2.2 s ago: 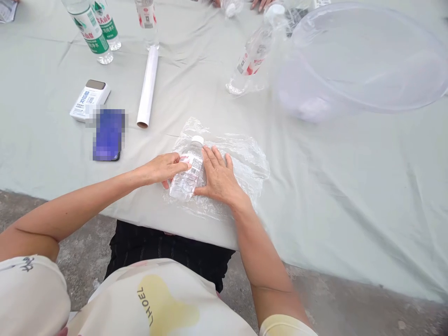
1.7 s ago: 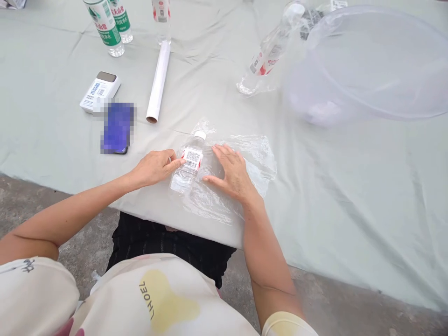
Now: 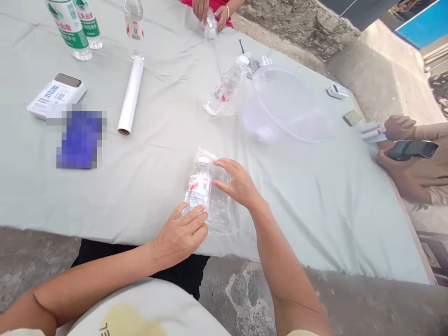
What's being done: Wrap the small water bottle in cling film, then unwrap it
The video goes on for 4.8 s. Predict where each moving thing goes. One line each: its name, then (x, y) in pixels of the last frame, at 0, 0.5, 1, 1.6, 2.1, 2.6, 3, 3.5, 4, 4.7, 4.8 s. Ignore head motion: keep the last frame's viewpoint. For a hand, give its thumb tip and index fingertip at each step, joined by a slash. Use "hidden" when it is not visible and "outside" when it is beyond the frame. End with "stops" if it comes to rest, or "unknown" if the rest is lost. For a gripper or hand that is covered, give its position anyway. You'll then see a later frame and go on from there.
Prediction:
small clear water bottle with red and white label: (199, 185) (213, 189) (234, 205) (235, 191) (199, 162) (210, 166) (202, 157) (189, 68) (194, 65) stops
sheet of clear cling film: (209, 191) (218, 189) (234, 203) (236, 189) (203, 160) (210, 166) (202, 157) (189, 67) (195, 64) stops
left hand: (202, 232)/(204, 232) (225, 246)/(229, 232) (256, 262)/(263, 259) (227, 200)/(223, 189) (193, 178)/(193, 155) (187, 163)/(195, 164) (157, 148)/(191, 162) (180, 155)/(192, 163) (187, 159)/(194, 164) (192, 163)/(198, 166) (191, 163)/(198, 166)
right hand: (215, 178)/(211, 166) (253, 160)/(250, 157) (244, 196)/(244, 185) (239, 190)/(249, 179) (260, 161)/(250, 154) (251, 163)/(242, 152) (224, 142)/(234, 136) (195, 40)/(203, 34) (272, 7)/(266, 16) unknown

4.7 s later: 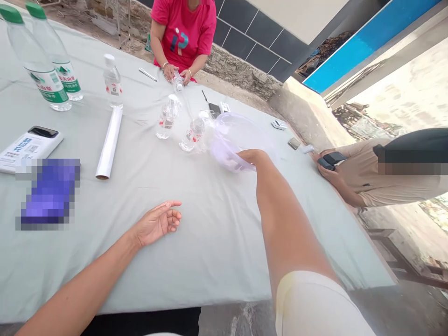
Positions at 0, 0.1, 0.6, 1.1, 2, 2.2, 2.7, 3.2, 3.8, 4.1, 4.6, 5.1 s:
sheet of clear cling film: hidden (234, 159) (171, 211) (171, 213) (183, 218) (188, 222) (189, 210) (207, 216) (187, 223) (178, 218) (181, 219) (179, 207)
left hand: (172, 203)/(179, 205) (172, 203)/(179, 205) (171, 205)/(173, 202) (175, 213)/(170, 209) (180, 222)/(175, 214) (183, 228)/(177, 225) (177, 217)/(171, 217) (170, 225)/(174, 220) (186, 230)/(179, 232) (179, 217)/(169, 220) (165, 205)/(155, 201) (149, 194)/(141, 190)

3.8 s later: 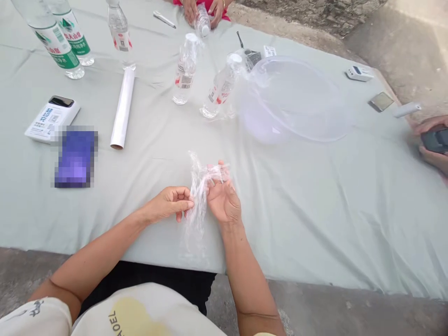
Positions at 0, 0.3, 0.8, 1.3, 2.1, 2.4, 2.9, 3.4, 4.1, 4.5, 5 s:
sheet of clear cling film: (199, 198) (189, 192) (193, 193) (191, 180) (195, 195) (204, 192) (204, 199) (193, 197) (195, 199) (194, 193) (175, 195)
left hand: (196, 204)/(189, 206) (189, 190)/(179, 193) (175, 178)/(166, 173) (158, 165)/(150, 161) (166, 180)/(171, 173) (173, 190)/(171, 170) (175, 199)/(169, 170) (169, 209)/(166, 173) (178, 190)/(178, 168) (157, 205)/(163, 169) (149, 165)/(148, 141)
right hand: (224, 180)/(219, 170) (201, 188)/(199, 179) (212, 180)/(213, 184) (230, 180)/(231, 179) (224, 186)/(217, 182) (247, 181)/(244, 177) (271, 191)/(267, 185) (167, 208)/(178, 168) (170, 206)/(175, 170) (182, 205)/(183, 173) (171, 200)/(171, 176)

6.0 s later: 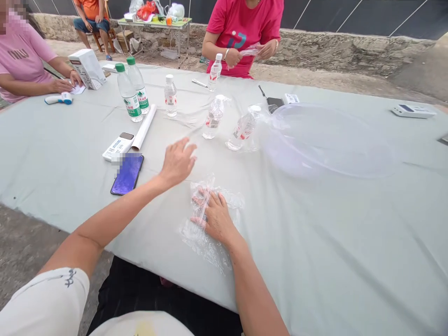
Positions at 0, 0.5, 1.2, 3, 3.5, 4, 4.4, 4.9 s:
sheet of clear cling film: (212, 220) (213, 221) (206, 215) (228, 216) (229, 215) (227, 213) (223, 215) (229, 215)
small clear water bottle with red and white label: (171, 96) (171, 96) (171, 96) (172, 117) (209, 179) (191, 191) (192, 196) (195, 198)
left hand: (182, 148)/(185, 139) (218, 230)/(216, 212) (177, 233)/(190, 196) (178, 126)/(173, 122) (199, 184)/(205, 184) (190, 194)/(193, 191) (189, 202)/(195, 195) (197, 203)/(194, 203)

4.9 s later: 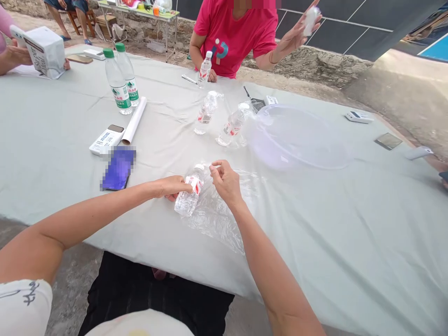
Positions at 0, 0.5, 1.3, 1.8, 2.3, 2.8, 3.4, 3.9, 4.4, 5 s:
sheet of clear cling film: (221, 205) (222, 199) (224, 194) (223, 193) (226, 195) (230, 196) (232, 202) (242, 201) (243, 209) (258, 237)
small clear water bottle with red and white label: (192, 189) (196, 192) (203, 192) (204, 190) (203, 187) (202, 186) (219, 192) (228, 193) (231, 196) (259, 237)
left hand: (193, 195)/(189, 194) (179, 197)/(183, 195) (181, 199)/(184, 200) (173, 194)/(184, 197) (175, 202)/(176, 208) (177, 184)/(178, 183) (214, 219)/(214, 200) (220, 217)/(225, 204) (223, 221)/(233, 212) (257, 307)/(264, 312)
right hand: (209, 168)/(208, 164) (200, 188)/(203, 173) (201, 190)/(209, 173) (201, 189)/(208, 173) (196, 184)/(209, 170) (202, 181)/(211, 170) (239, 182)/(236, 175) (216, 251)/(210, 241) (237, 278)/(226, 269) (261, 208)/(264, 199)

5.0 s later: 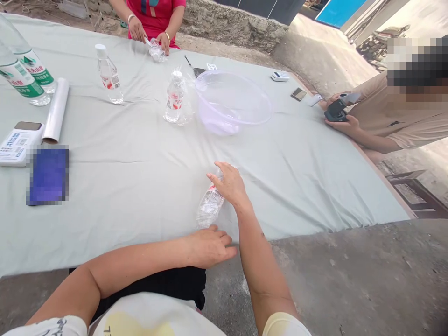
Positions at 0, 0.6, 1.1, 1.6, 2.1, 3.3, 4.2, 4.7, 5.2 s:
sheet of clear cling film: (213, 199) (214, 193) (153, 176) (143, 142) (133, 94) (136, 90) stops
small clear water bottle with red and white label: (213, 199) (215, 193) (157, 175) (146, 140) (133, 95) (136, 91) stops
sheet of clear cling film: hidden hidden hidden hidden hidden (230, 85) (161, 163) (155, 184) (158, 179)
left hand: (220, 253)/(226, 255) (202, 206)/(203, 197) (148, 162)/(153, 164) (138, 161)/(156, 160) (150, 160)/(161, 160) (156, 164)/(164, 163) (147, 162)/(158, 166) (158, 172)/(159, 177) (139, 161)/(137, 170)
right hand: (211, 174)/(214, 165) (213, 174)/(220, 159) (133, 175)/(142, 176) (136, 94)/(145, 109) (119, 72)/(125, 67) (225, 88)/(221, 90) (164, 174)/(162, 178) (171, 170)/(167, 176) (184, 162)/(187, 169)

